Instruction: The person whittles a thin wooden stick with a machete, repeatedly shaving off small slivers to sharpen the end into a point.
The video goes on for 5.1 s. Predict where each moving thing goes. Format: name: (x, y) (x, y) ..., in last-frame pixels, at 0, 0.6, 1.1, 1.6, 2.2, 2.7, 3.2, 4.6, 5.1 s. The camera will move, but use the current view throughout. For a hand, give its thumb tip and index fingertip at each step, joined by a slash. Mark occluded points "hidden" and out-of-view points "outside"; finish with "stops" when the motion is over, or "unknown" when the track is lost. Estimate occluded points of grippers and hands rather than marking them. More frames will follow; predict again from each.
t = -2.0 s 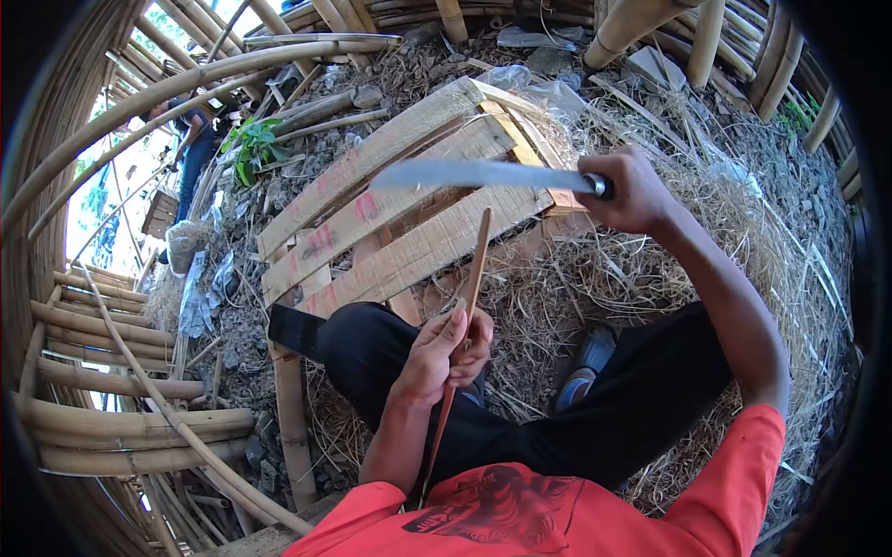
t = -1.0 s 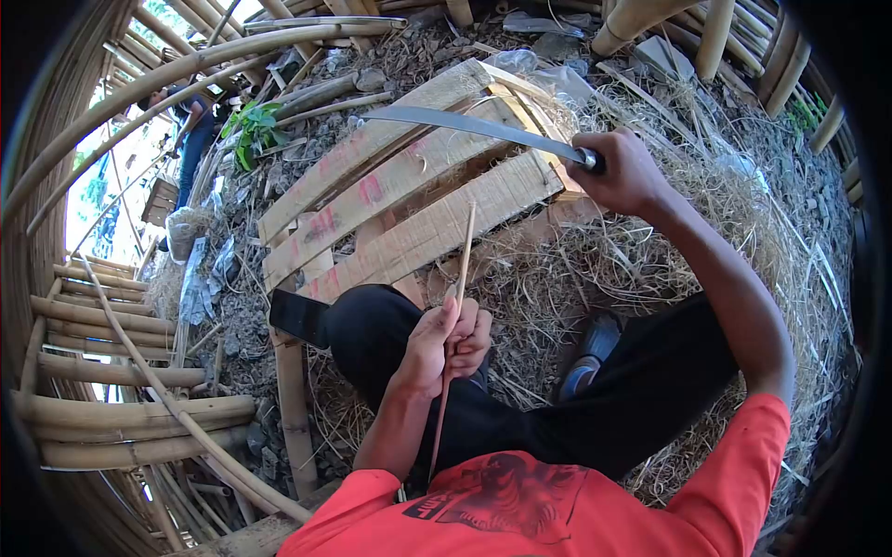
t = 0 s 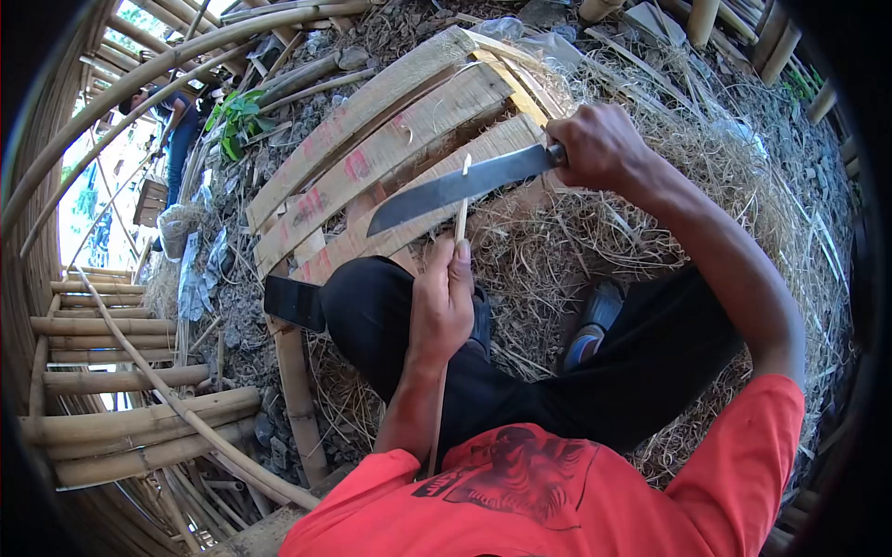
machete with black handle: (477, 180) (459, 186) (477, 241) (649, 42) (475, 236) (584, 66) (471, 209) (616, 47) (500, 211)
thin wooden stick: (449, 317) (425, 339) (458, 327) (416, 321) (453, 318) (428, 320) (452, 318) (433, 330) (453, 326)
left hand: (464, 249)/(466, 264) (422, 263)/(454, 264) (465, 276)/(477, 313) (412, 264)/(428, 296) (458, 268)/(472, 291) (425, 254)/(442, 279) (466, 259)/(482, 261) (428, 276)/(447, 305) (462, 260)/(477, 281)
right hand: (570, 148)/(574, 154) (568, 221)/(585, 205) (588, 216)/(592, 202) (661, 84)/(671, 95) (566, 195)/(567, 187) (639, 102)/(647, 102) (567, 189)/(573, 185) (657, 87)/(667, 94) (592, 184)/(595, 177)

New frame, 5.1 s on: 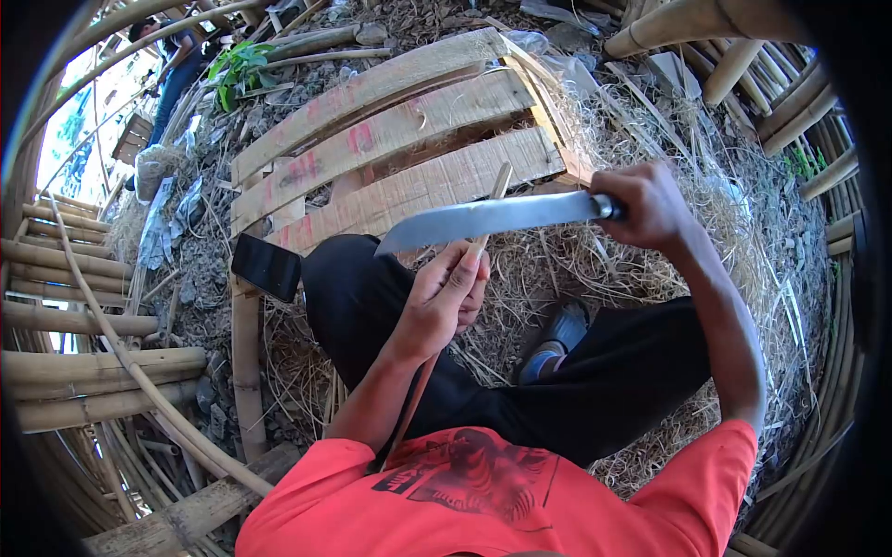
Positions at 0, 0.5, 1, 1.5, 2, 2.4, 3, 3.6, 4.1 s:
machete with black handle: (507, 214) (626, 81) (505, 218) (609, 93) (514, 195) (480, 243) (503, 192) (497, 179) (499, 201)
thin wooden stick: (449, 317) (421, 317) (444, 326) (434, 318) (442, 317) (448, 313) (438, 319) (440, 323) (452, 313)
left hand: (472, 253)/(480, 277) (415, 276)/(425, 312) (461, 244)/(474, 276) (427, 275)/(438, 310) (450, 255)/(455, 297) (464, 260)/(471, 285) (458, 241)/(468, 261) (452, 244)/(468, 271) (479, 253)/(475, 263)
right hand: (601, 208)/(605, 202) (659, 131)/(666, 135) (597, 212)/(608, 209) (650, 149)/(650, 153) (604, 209)/(609, 198) (582, 235)/(576, 221) (602, 179)/(607, 179) (590, 202)/(601, 200) (596, 199)/(602, 198)

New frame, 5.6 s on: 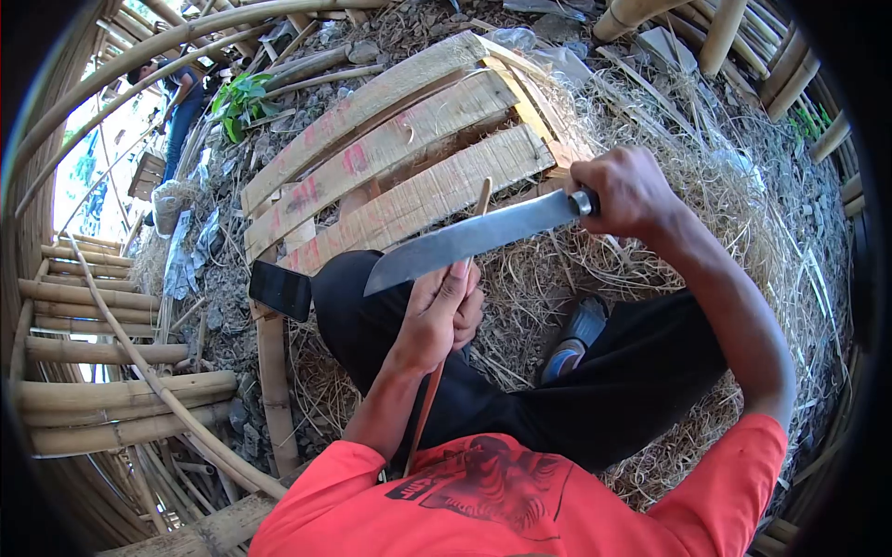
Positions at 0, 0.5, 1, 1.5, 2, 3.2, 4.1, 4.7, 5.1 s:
machete with black handle: (491, 231) (579, 103) (477, 250) (581, 119) (480, 250) (468, 189) (504, 131) (481, 207) (491, 152)
thin wooden stick: (449, 329) (443, 323) (448, 333) (429, 328) (453, 340) (434, 332) (447, 316) (456, 325) (435, 314)
left hand: (458, 258)/(469, 291) (451, 254)/(464, 280) (458, 277)/(467, 312) (442, 260)/(456, 283) (463, 288)/(469, 321) (439, 257)/(459, 281) (458, 265)/(470, 281) (458, 284)/(466, 297) (437, 260)/(454, 282)
right hand: (584, 199)/(587, 195) (633, 146)/(642, 147) (577, 200)/(577, 198) (628, 151)/(646, 159) (577, 207)/(579, 206) (568, 199)/(578, 196) (587, 165)/(599, 169) (578, 195)/(590, 193) (579, 171)/(592, 177)

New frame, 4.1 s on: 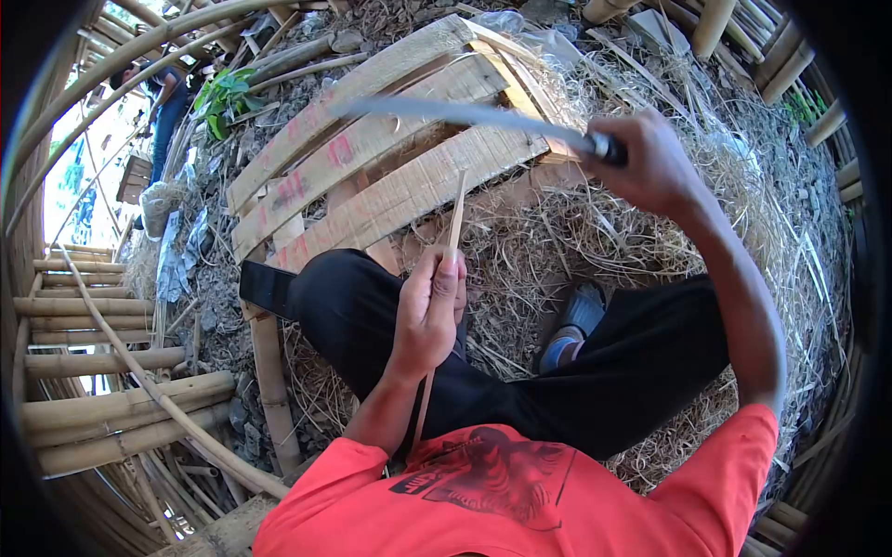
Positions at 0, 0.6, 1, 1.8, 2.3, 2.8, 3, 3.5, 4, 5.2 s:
machete with black handle: (495, 117) (473, 197) (481, 139) (542, 111) (442, 189) (429, 251) (430, 254) (465, 183) (439, 171) (492, 83)
thin wooden stick: (440, 315) (450, 325) (428, 314) (428, 327) (425, 324) (438, 332) (438, 331) (429, 334) (405, 339) (409, 328)
left hand: (451, 261)/(463, 277) (450, 282)/(460, 295) (428, 258)/(447, 280) (437, 296)/(443, 307) (428, 264)/(451, 284) (436, 271)/(447, 311) (435, 270)/(447, 313) (423, 247)/(433, 295) (393, 285)/(415, 305) (403, 263)/(433, 288)
right hand: (584, 151)/(597, 156) (574, 182)/(587, 180) (575, 158)/(589, 164) (612, 141)/(616, 150) (556, 185)/(564, 182) (538, 217)/(549, 207) (537, 213)/(549, 205) (572, 153)/(575, 155) (562, 175)/(571, 175) (589, 114)/(595, 121)

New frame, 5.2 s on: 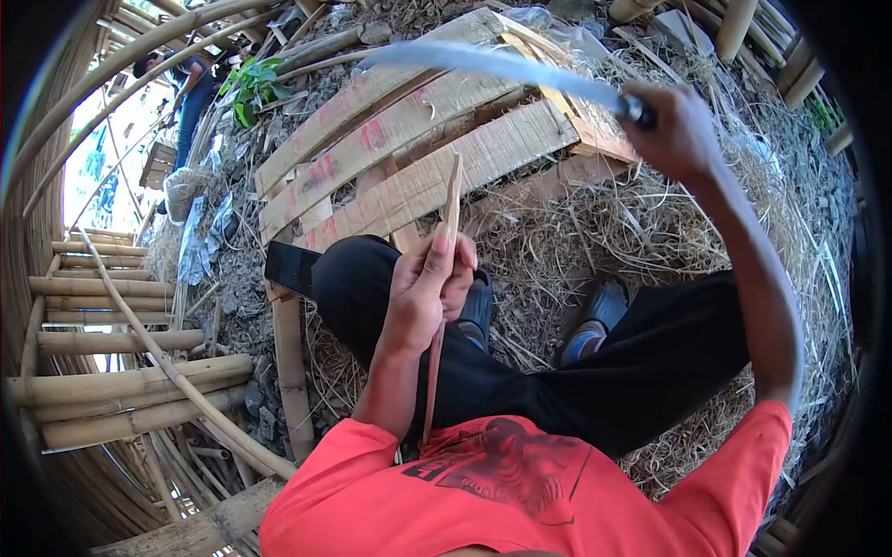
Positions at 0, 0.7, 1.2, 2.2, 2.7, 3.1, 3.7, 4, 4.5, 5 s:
machete with black handle: (527, 71) (498, 203) (524, 131) (499, 112) (493, 206) (603, 47) (471, 220) (492, 184) (472, 167) (481, 207)
thin wooden stick: (442, 302) (456, 307) (440, 301) (457, 298) (454, 309) (440, 308) (469, 315) (466, 305) (456, 304) (464, 303)
left hand: (439, 236)/(467, 264) (455, 242)/(471, 273) (455, 230)/(470, 251) (481, 237)/(492, 258) (463, 237)/(478, 272) (446, 240)/(460, 267) (501, 248)/(520, 243) (492, 237)/(500, 249) (469, 235)/(495, 234) (482, 242)/(495, 243)
right hand: (619, 104)/(624, 111) (590, 145)/(599, 153) (618, 137)/(631, 145) (604, 139)/(612, 140) (591, 157)/(595, 158) (667, 91)/(670, 92) (584, 204)/(582, 190) (599, 153)/(603, 151) (581, 166)/(589, 165) (578, 174)/(586, 171)

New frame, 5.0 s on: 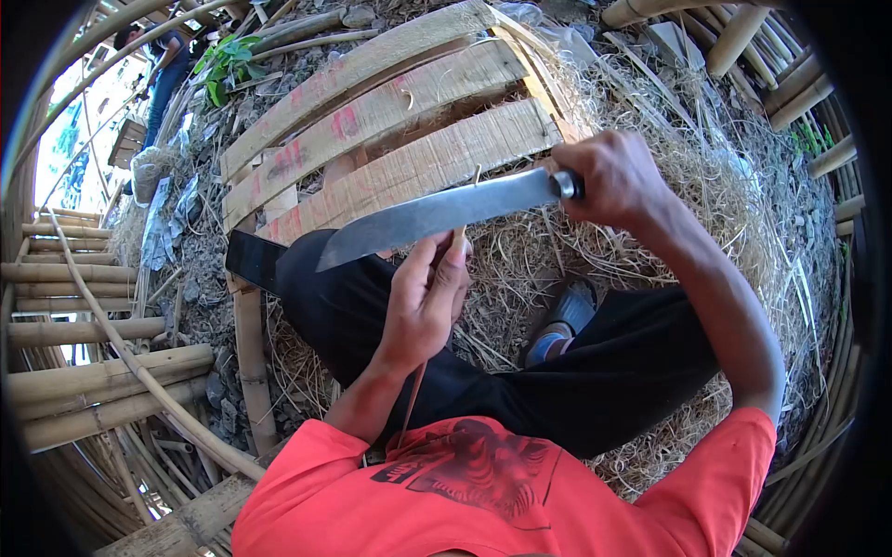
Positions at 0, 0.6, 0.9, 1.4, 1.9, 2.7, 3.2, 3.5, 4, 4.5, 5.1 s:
machete with black handle: (457, 207) (442, 202) (440, 199) (447, 203) (464, 194) (435, 214) (469, 186) (562, 45) (440, 237) (482, 142) (427, 239)
thin wooden stick: (436, 312) (438, 319) (439, 315) (437, 310) (437, 312) (431, 321) (433, 319) (418, 321) (431, 327) stops
left hand: (459, 249)/(472, 249) (472, 259)/(479, 254) (476, 285)/(483, 278) (458, 248)/(482, 250) (468, 252)/(478, 232) (447, 246)/(461, 277) (434, 228)/(445, 268) (412, 248)/(422, 285) (443, 254)/(452, 297) (457, 265)/(458, 263) (448, 250)/(468, 266)
right hand: (563, 180)/(571, 177) (572, 195)/(570, 187) (570, 169)/(567, 168) (570, 206)/(575, 198) (566, 179)/(574, 178) (562, 198)/(566, 193) (584, 154)/(582, 154) (641, 99)/(645, 109) (560, 212)/(563, 202) (575, 172)/(578, 171) (550, 213)/(549, 200)

